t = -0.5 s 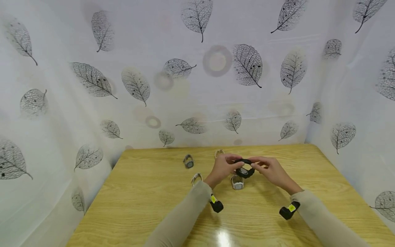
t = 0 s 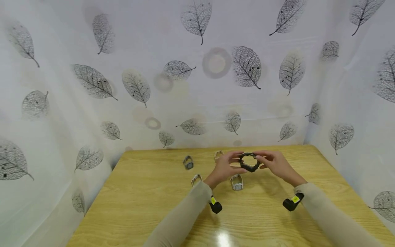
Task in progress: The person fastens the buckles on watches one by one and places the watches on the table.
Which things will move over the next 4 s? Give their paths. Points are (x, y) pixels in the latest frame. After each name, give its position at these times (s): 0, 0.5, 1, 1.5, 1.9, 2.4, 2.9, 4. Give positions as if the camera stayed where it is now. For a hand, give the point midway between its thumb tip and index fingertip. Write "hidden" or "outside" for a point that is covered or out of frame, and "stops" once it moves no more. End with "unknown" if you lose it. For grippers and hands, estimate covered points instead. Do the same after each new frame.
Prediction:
black watch: (249, 163) (250, 163) (249, 159) (249, 158) (249, 154) (248, 154) (248, 156) (248, 157)
left hand: (245, 161) (245, 163) (244, 158) (245, 156) (245, 152) (245, 153) (245, 156) (244, 157)

